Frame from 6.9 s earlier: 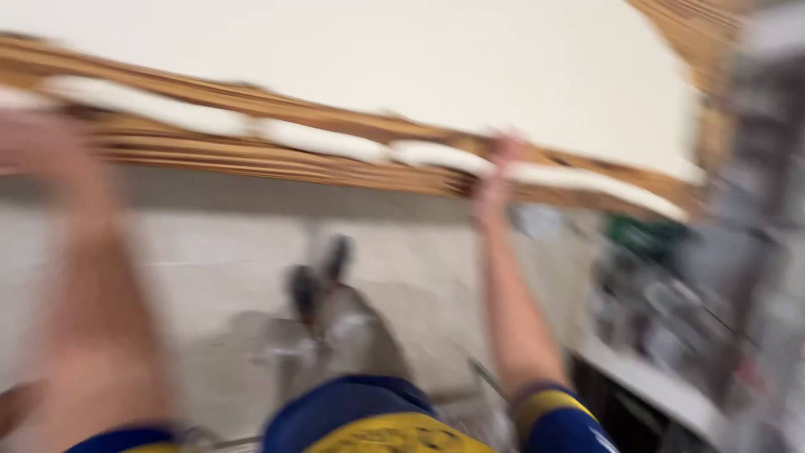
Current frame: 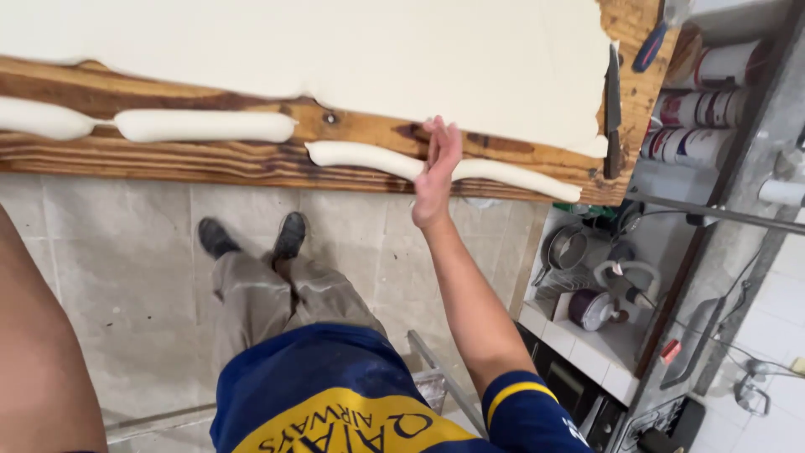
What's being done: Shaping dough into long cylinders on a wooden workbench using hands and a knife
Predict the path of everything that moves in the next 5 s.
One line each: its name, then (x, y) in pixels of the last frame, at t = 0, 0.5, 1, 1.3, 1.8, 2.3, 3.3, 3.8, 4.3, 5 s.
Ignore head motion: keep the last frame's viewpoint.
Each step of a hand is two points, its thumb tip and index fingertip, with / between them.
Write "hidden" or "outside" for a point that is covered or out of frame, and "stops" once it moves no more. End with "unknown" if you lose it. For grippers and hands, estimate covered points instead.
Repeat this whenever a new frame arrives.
long dough rope: (447, 170) (446, 160) (439, 144) (442, 168) (445, 171) (448, 167) (455, 167) (457, 161) (464, 166) (524, 182)
right hand: (418, 181)/(454, 124) (435, 160)/(462, 118) (428, 130)/(447, 84) (437, 168)/(425, 127) (461, 136)/(444, 104) (436, 150)/(455, 114) (417, 170)/(431, 120) (423, 140)/(436, 99) (427, 160)/(436, 119) (441, 180)/(509, 192)

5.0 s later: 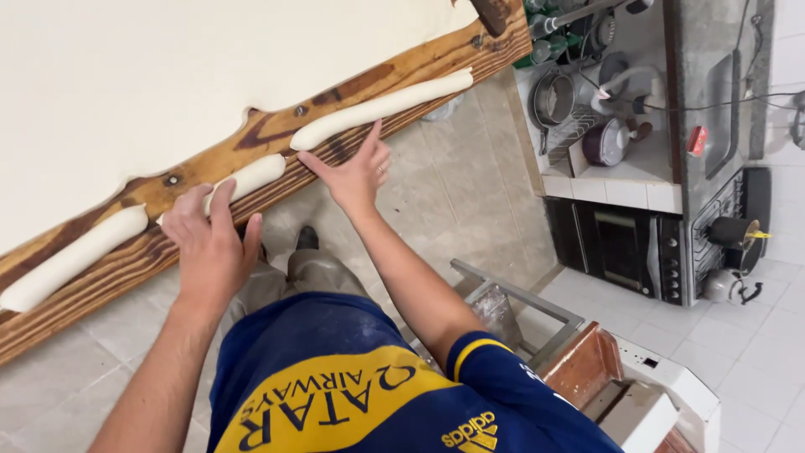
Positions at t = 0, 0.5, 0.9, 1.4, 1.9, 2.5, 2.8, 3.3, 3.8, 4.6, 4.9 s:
long dough rope: (381, 107) (387, 102) (401, 97) (406, 91) (386, 96) (393, 103) (385, 85) (405, 91) (399, 104) (371, 107) (376, 113)
left hand: (257, 215)/(229, 181) (307, 182)/(293, 144) (366, 110)/(370, 78) (355, 111)/(355, 89) (364, 124)/(345, 93) (361, 122)/(344, 97) (366, 126)/(347, 98) (382, 120)/(360, 87) (371, 164)/(350, 151) (376, 163)/(367, 172) (382, 166)/(368, 171)
right hand: (299, 160)/(380, 123) (385, 106)/(390, 90) (393, 82)/(380, 57) (390, 65)/(382, 20) (385, 88)/(384, 37) (400, 91)/(388, 60) (383, 69)/(391, 17) (406, 76)/(395, 36) (370, 117)/(342, 105) (345, 133)/(315, 116) (377, 121)/(343, 104)

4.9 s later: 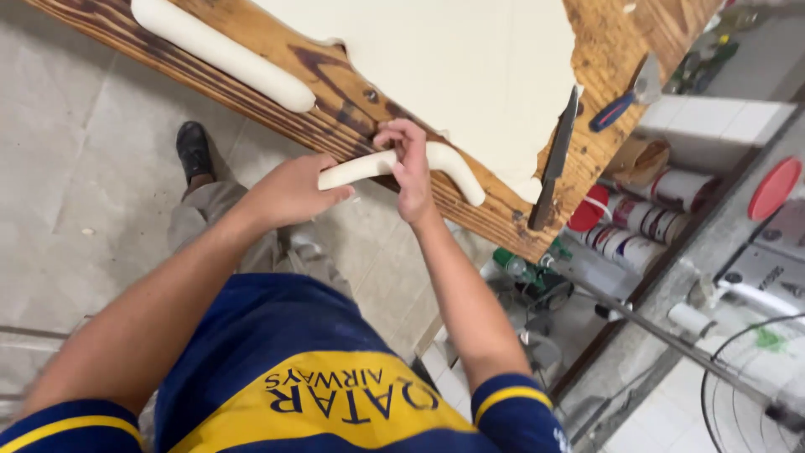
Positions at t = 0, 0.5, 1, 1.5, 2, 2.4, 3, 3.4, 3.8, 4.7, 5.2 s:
long dough rope: (402, 160) (398, 141) (436, 141) (439, 151) (460, 186) (462, 195) (471, 183) (464, 188) (449, 198) (444, 185) (439, 187)
short dough cylinder: hidden hidden (316, 113) outside hidden hidden hidden hidden hidden hidden hidden
left hand: (356, 199)/(339, 190) (329, 179)/(319, 169) (303, 135)/(292, 116) (389, 65)/outside (401, 180)/(448, 169) (467, 239)/(481, 179) (487, 202)/(492, 141) (475, 210)/(476, 149) (421, 202)/(441, 183) (426, 195)/(434, 167) (423, 188)/(432, 159)
right hand: (398, 165)/(389, 123) (372, 151)/(370, 102) (367, 107)/(359, 65) (450, 176)/(476, 162) (478, 202)/(489, 185) (434, 208)/(468, 183) (470, 185)/(508, 166) (460, 199)/(501, 182) (469, 226)/(486, 199) (501, 190)/(530, 168) (496, 205)/(510, 176)

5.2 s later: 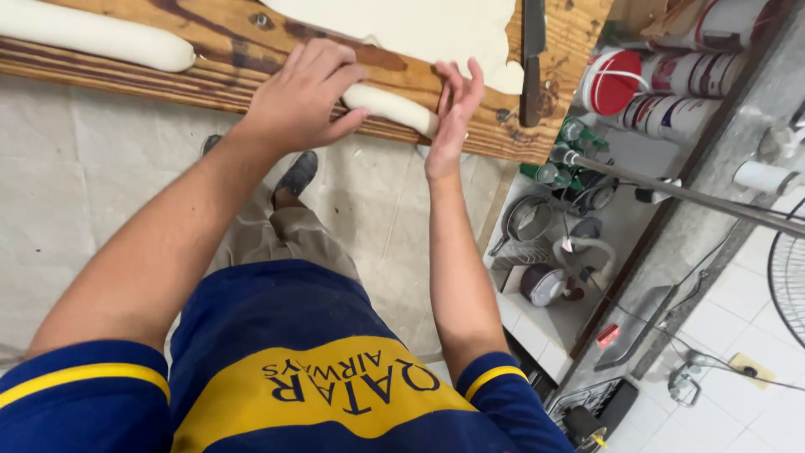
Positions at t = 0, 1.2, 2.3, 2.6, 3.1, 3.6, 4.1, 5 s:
long dough rope: (384, 104) (395, 72) (398, 93) (408, 105) (432, 115) (446, 120) (431, 105) (426, 118)
left hand: (366, 111)/(363, 72) (369, 106)/(367, 63) (363, 101)/(362, 52) (376, 111)/(374, 62) (411, 126)/(416, 88) (421, 123)/(419, 91) (401, 107)/(403, 81) (408, 119)/(407, 94)
right hand: (456, 105)/(468, 62) (466, 54)/(493, 11) (469, 70)/(494, 27) (441, 143)/(454, 98) (448, 115)/(453, 91) (494, 102)/(505, 71) (472, 92)/(486, 45) (470, 104)/(460, 72)

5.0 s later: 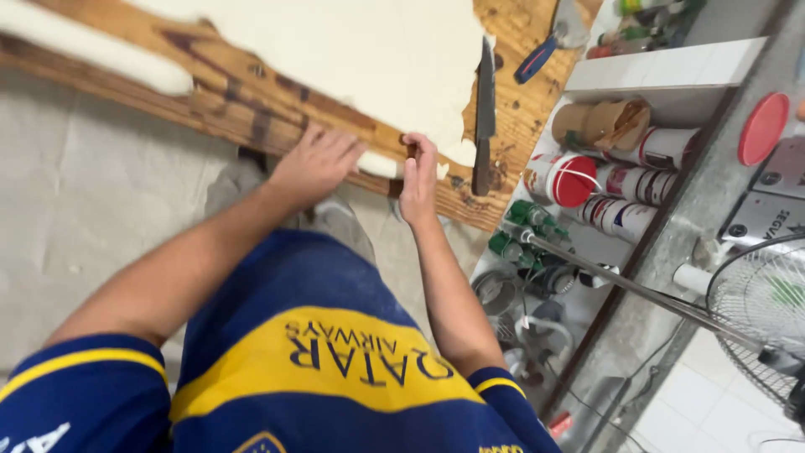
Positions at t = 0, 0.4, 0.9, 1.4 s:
long dough rope: (371, 162) (369, 167) (369, 164) (329, 157)
left hand: (362, 165)/(363, 145) (373, 191)/(369, 148) (367, 192)/(370, 147) (291, 205)/(283, 163)
right hand: (414, 161)/(410, 135) (360, 192)/(364, 156) (386, 177)/(384, 152) (442, 174)/(436, 176)

